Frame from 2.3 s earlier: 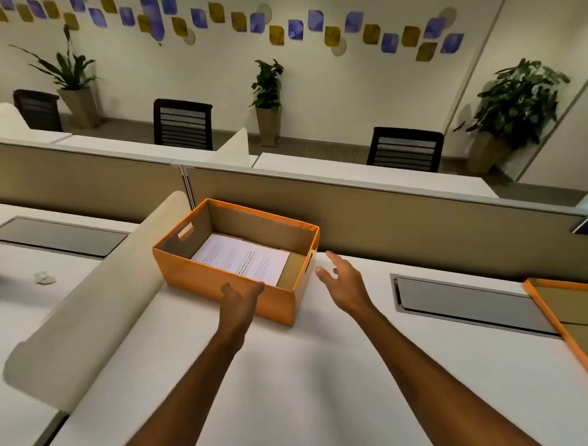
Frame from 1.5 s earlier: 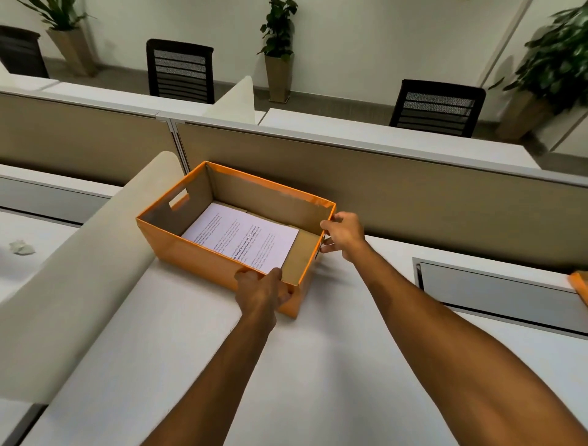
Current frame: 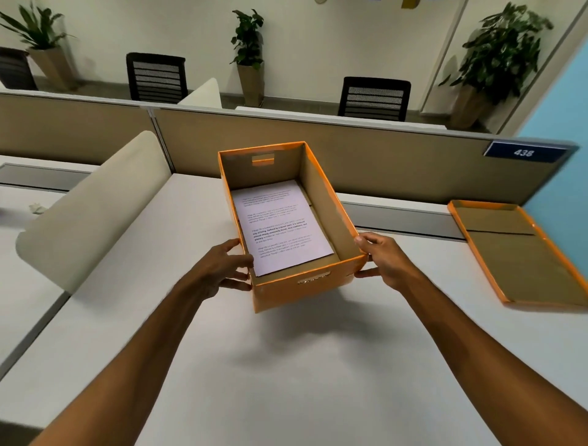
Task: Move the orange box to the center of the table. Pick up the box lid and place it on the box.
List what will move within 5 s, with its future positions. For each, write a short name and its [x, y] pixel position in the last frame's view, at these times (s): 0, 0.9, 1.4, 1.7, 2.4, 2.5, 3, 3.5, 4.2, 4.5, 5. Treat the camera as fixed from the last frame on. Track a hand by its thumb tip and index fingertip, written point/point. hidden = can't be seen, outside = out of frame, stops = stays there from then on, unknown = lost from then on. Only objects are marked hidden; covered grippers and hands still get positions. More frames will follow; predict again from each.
orange cardboard box: [287, 228] [353, 311] [361, 337] [360, 336] [333, 311] stops
orange box lid: [517, 254] [517, 254] [517, 254] [517, 254] [517, 254] [517, 254] [517, 254] [475, 262] [474, 250] [475, 244] [472, 240]
left hand: [257, 261]/[241, 241] [305, 359]/[294, 324] [308, 394]/[300, 354] [302, 399]/[294, 354] [449, 359]/[435, 322] [470, 345]/[457, 310] [526, 303]/[511, 284] [512, 290]/[491, 285] [531, 268]/[531, 268] [538, 260]/[534, 256] [556, 265]/[543, 259]
right hand: [358, 237]/[353, 236] [449, 386]/[439, 379] [461, 442]/[451, 424] [461, 439]/[454, 424] [527, 391]/[517, 380] [537, 376]/[528, 364] [585, 317]/[577, 311] [586, 307]/outside [583, 298]/[581, 296] outside [547, 298]/[558, 280]

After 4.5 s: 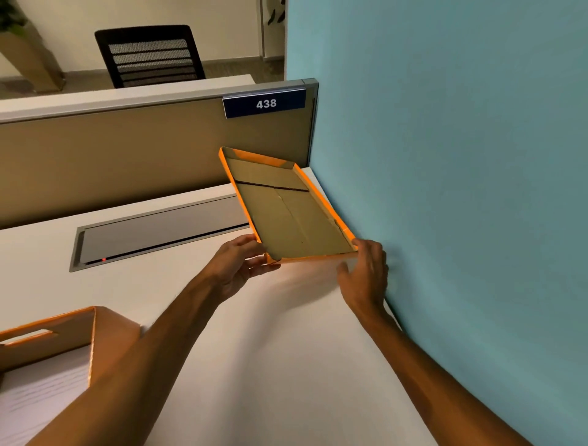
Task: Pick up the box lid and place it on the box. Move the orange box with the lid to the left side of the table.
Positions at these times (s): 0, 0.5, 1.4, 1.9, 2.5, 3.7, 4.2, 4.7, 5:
orange box lid: [287, 208] [253, 230] [124, 279] outside outside outside outside outside outside
left hand: [265, 250]/[270, 242] [218, 290]/[224, 274] outside/[23, 409] outside outside outside outside outside outside
right hand: [343, 267]/[351, 246] [252, 315]/[256, 290] outside/[141, 409] outside/[126, 422] outside outside outside outside/[86, 421] [66, 366]/[85, 362]

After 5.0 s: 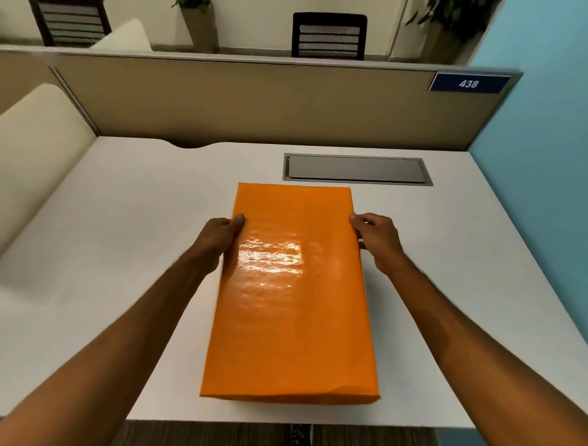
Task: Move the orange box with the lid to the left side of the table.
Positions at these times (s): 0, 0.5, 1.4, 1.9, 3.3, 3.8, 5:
orange cardboard box: [292, 368] [292, 368] [292, 354] [292, 365] [126, 262] [93, 223] [72, 198]
orange box lid: [293, 283] [293, 285] [293, 286] [291, 290] [104, 184] [79, 156] [73, 140]
left hand: [241, 212]/[247, 228] [244, 208]/[241, 220] [232, 271]/[226, 252] [232, 313]/[218, 282] [35, 198]/[34, 181] [21, 164]/[24, 155] [32, 151]/[22, 146]
right hand: [352, 214]/[350, 220] [349, 206]/[347, 214] [353, 273]/[360, 259] [351, 309]/[363, 285] [164, 194]/[181, 179] [122, 166]/[142, 156] [118, 152]/[139, 152]

